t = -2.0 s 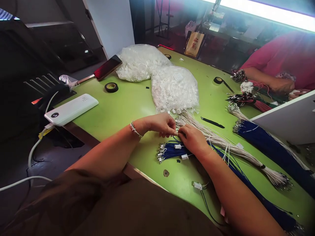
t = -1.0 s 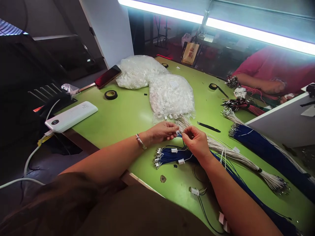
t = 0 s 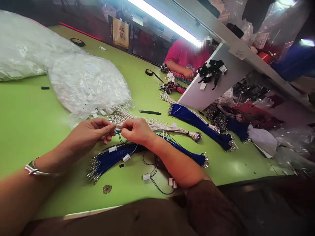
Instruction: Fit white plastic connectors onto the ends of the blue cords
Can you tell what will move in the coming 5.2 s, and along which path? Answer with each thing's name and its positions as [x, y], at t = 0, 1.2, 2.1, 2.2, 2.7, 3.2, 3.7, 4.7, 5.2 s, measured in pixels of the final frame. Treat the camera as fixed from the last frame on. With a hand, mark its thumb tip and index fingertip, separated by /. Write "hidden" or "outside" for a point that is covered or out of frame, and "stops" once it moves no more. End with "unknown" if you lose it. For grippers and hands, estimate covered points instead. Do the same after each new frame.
white plastic connector: [117, 131] hidden [113, 176] stops
white plastic connector: hidden hidden [99, 111] [98, 112] [109, 124] [112, 126] [112, 128] [111, 134] [100, 140]
blue cord: hidden hidden hidden hidden [112, 133] [112, 133] [114, 133] [115, 135] [110, 144]
left hand: [115, 128]/[114, 131] [106, 122]/[108, 127] [93, 111]/[99, 108] [94, 113]/[100, 110] [109, 124]/[112, 121] [112, 127]/[113, 123] [112, 128]/[112, 124] [108, 136]/[110, 132] [100, 143]/[102, 141]
right hand: [122, 131]/[121, 135] [107, 145]/[107, 148] [108, 147]/[108, 147] [110, 143]/[111, 145] [117, 124]/[116, 126] [118, 127]/[119, 133] [119, 128]/[119, 134] [116, 136]/[118, 143] [119, 127]/[121, 129]

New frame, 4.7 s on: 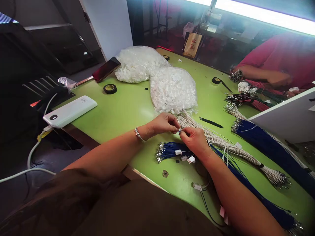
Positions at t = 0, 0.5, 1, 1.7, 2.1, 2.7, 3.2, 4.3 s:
white plastic connector: [179, 131] [172, 133] [183, 126] [184, 129] [184, 127] [184, 128] [189, 136] hidden
blue cord: [182, 133] [179, 139] [184, 130] [187, 132] [187, 130] [185, 131] hidden hidden
left hand: [177, 131]/[179, 129] [171, 135]/[173, 134] [184, 128]/[180, 125] [186, 130]/[181, 127] [184, 127]/[180, 124] [185, 130]/[181, 127] [188, 138]/[189, 137] [195, 144]/[195, 139]
right hand: [181, 134]/[180, 140] [182, 127]/[182, 129] [188, 125]/[186, 127] [189, 129]/[188, 133] [190, 128]/[189, 132] [187, 130]/[185, 132] [187, 129]/[189, 137] [171, 136]/[171, 139]

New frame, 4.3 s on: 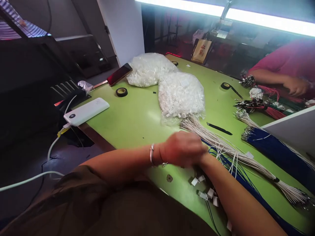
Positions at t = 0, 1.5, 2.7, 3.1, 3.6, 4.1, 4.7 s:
white plastic connector: hidden hidden [184, 130] [184, 134] [185, 134] [183, 138] hidden
left hand: [202, 149]/[202, 144] [168, 119]/[172, 112] [186, 132]/[187, 127] [187, 134]/[187, 130] [186, 134]/[185, 133] [185, 136]/[184, 135] [173, 147]/[174, 144]
right hand: [177, 140]/[177, 143] [186, 137]/[184, 138] [190, 135]/[188, 137] [189, 136]/[189, 139] [188, 135]/[187, 138] [186, 139]/[186, 144] [179, 133]/[178, 135]

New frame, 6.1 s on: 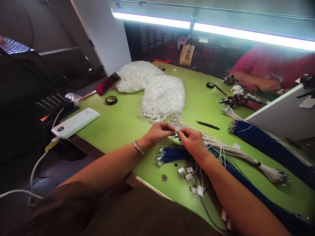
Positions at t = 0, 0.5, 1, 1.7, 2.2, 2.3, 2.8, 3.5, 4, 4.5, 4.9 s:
white plastic connector: [177, 132] [177, 136] [181, 151] [191, 186] stops
white plastic connector: hidden hidden hidden hidden [168, 122] [173, 128] [176, 131] [175, 132] [174, 134] [176, 134] hidden
blue cord: hidden hidden hidden [176, 137] [176, 137] [176, 137] [176, 137] [177, 137] [177, 136] [177, 136] [175, 146]
left hand: [178, 134]/[176, 131] [179, 138]/[176, 135] [199, 186]/[205, 207] [164, 124]/[167, 123] [170, 122]/[171, 118] [175, 128]/[176, 125] [177, 130]/[176, 128] [176, 127]/[176, 127] [179, 126]/[174, 133] [180, 129]/[175, 133] [174, 143]/[170, 144]
right hand: [180, 133]/[178, 138] [180, 137]/[178, 140] [174, 146]/[171, 145] [176, 134]/[176, 136] [181, 132]/[180, 135] [182, 132]/[180, 135] [182, 133]/[180, 136] [181, 134]/[179, 138] [181, 135]/[180, 139] [179, 136]/[178, 140] [180, 133]/[178, 136]

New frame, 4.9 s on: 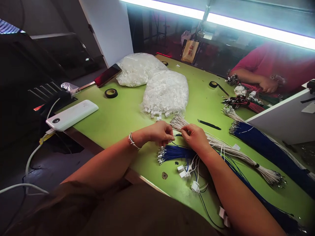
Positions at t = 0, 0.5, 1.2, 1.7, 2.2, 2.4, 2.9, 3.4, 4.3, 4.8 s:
white plastic connector: hidden hidden [177, 132] [178, 134] [178, 133] [178, 133] hidden hidden [200, 178] hidden
blue cord: [178, 144] [181, 144] [181, 135] [181, 136] [181, 136] [181, 136] hidden hidden hidden hidden
left hand: [176, 141]/[172, 142] [179, 139]/[174, 139] [183, 127]/[176, 132] [183, 130]/[177, 133] [183, 130]/[177, 134] [180, 129]/[176, 133] [182, 132]/[180, 135] [206, 193]/[202, 188] [160, 118]/[161, 118] [163, 114]/[165, 113]
right hand: [181, 132]/[180, 134] [185, 129]/[184, 130] [184, 132]/[182, 134] [183, 135]/[183, 140] [182, 134]/[180, 139] [184, 136]/[184, 142] [182, 136]/[183, 142] [179, 137]/[175, 137] [179, 132]/[177, 133] [183, 130]/[180, 131]

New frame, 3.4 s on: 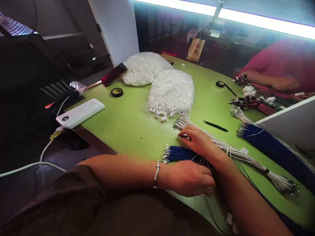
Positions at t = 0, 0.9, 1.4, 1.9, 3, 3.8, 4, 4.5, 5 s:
white plastic connector: hidden hidden [168, 112] [186, 130] [187, 135] hidden hidden hidden hidden
left hand: [212, 197]/[208, 192] [165, 118]/[166, 118] [168, 114]/[170, 113] [187, 129]/[186, 128] [191, 135]/[188, 133] [193, 139]/[187, 137] [193, 138]/[187, 136] [194, 140]/[188, 138] [195, 141]/[191, 139]
right hand: [184, 137]/[180, 137] [184, 133]/[182, 133] [188, 131]/[186, 132] [191, 133]/[188, 136] [189, 136]/[188, 140] [196, 126]/[195, 127] [196, 126]/[195, 130] [196, 126]/[195, 129] [188, 127]/[184, 129]

